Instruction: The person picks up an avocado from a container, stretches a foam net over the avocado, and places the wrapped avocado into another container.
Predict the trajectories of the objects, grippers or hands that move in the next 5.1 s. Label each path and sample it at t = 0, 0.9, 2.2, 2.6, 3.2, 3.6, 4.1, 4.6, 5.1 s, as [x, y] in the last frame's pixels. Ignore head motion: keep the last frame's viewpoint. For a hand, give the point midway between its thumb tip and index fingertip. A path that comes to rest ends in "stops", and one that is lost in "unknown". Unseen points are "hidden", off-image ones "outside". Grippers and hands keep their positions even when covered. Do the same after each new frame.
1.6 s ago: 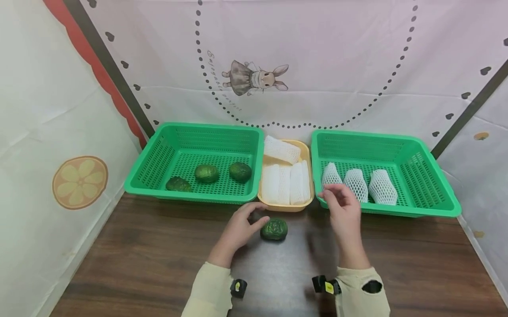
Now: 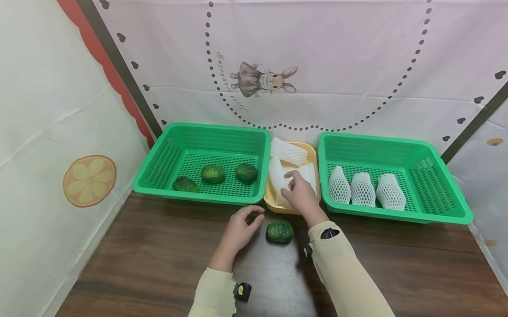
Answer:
green avocado: [279, 232] [279, 232] [279, 232] [279, 232] [279, 232] [279, 232] [281, 230] [299, 211] [296, 210]
white foam net: [278, 179] [291, 186] [284, 215] [285, 222] [280, 222] [277, 222] [263, 216] [264, 217] [266, 220]
left hand: [254, 212] [259, 212] [268, 218] [276, 222] [267, 220] [260, 221] [248, 217] [253, 220] [257, 220]
right hand: [274, 182] [301, 181] [293, 202] [285, 207] [281, 214] [281, 214] [272, 225] [292, 211] [290, 210]

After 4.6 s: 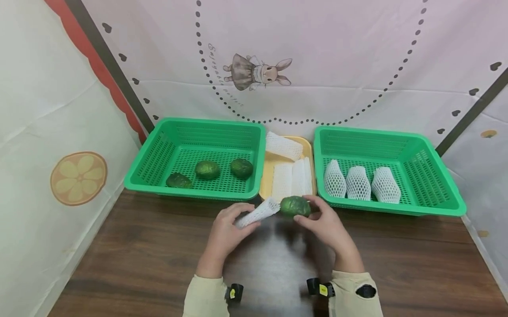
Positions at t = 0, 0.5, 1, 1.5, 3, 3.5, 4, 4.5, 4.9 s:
green avocado: [294, 207] [291, 206] [289, 210] [287, 209] [282, 212] stops
white foam net: [259, 213] [261, 216] [265, 216] [270, 215] [276, 215] [276, 215] [276, 212] [279, 209] [281, 211]
left hand: [248, 217] [252, 217] [258, 215] [265, 212] [276, 209] [273, 205] [272, 202] [269, 208] [272, 210]
right hand: [287, 207] [285, 206] [282, 209] [284, 208] [280, 204] [271, 214] [278, 209] [284, 206] [286, 209]

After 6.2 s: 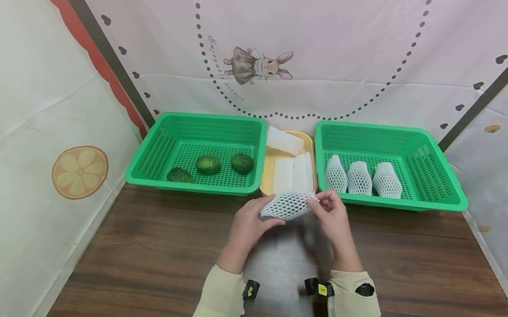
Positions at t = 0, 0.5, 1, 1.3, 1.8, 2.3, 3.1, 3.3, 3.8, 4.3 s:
green avocado: [287, 206] [293, 209] [299, 208] [316, 196] [356, 160] [419, 161] [408, 177] [402, 178] [396, 183] [400, 183]
white foam net: [287, 206] [292, 209] [298, 208] [316, 195] [356, 159] [419, 159] [407, 175] [401, 178] [396, 182] [400, 182]
left hand: [269, 209] [270, 212] [269, 208] [254, 196] [228, 190] [229, 192] [230, 194] [231, 195] [232, 197] [216, 186]
right hand: [301, 198] [297, 201] [293, 205] [309, 193] [353, 162] [408, 162] [400, 180] [395, 182] [393, 180] [388, 199]

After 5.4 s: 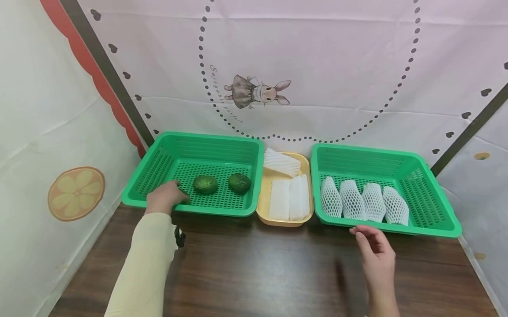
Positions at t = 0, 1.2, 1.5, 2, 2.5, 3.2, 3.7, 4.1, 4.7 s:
green avocado: hidden [172, 167] [177, 176] [200, 203] [221, 213] [243, 226] [263, 240] [268, 240] [270, 239]
left hand: [176, 190] [165, 166] [165, 178] [185, 199] [210, 207] [237, 223] [256, 235] [261, 236] [263, 235]
right hand: [348, 227] [341, 228] [341, 229] [341, 230] [339, 232] [339, 233] [340, 233] [339, 233] [332, 229]

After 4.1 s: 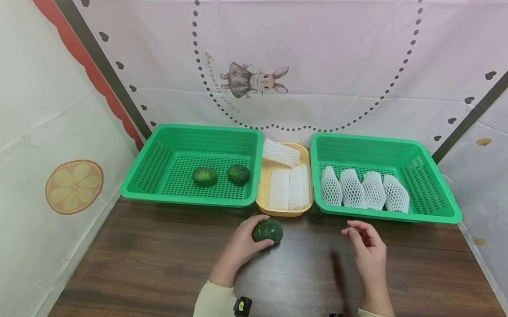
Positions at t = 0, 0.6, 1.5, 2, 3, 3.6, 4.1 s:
white foam net: [279, 189] [279, 189] [279, 189] [278, 186] [278, 188] [278, 188] [280, 178]
left hand: [261, 227] [263, 226] [236, 209] [227, 206] [231, 208] stops
right hand: [339, 223] [331, 219] [272, 188] [263, 197] [270, 203] [271, 199] [273, 178]

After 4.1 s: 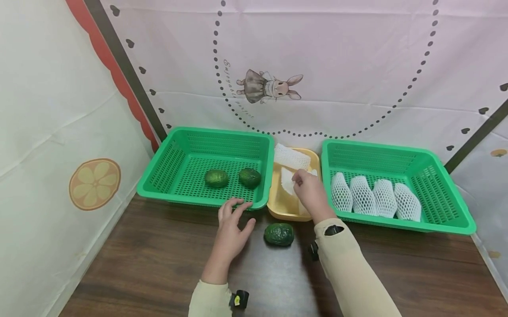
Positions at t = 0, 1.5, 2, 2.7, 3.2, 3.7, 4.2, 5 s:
green avocado: [279, 234] [279, 234] [279, 234] [279, 234] [279, 234] [280, 233] [292, 218] [296, 217]
white foam net: [291, 182] [294, 202] [287, 222] [280, 229] [259, 222] [255, 224] [255, 224] [263, 228]
left hand: [243, 210] [262, 210] [275, 221] [261, 229] [240, 224] [240, 226] [242, 224] [252, 224]
right hand: [284, 182] [302, 200] [284, 215] [283, 223] [275, 223] [271, 231] [284, 217] [290, 214]

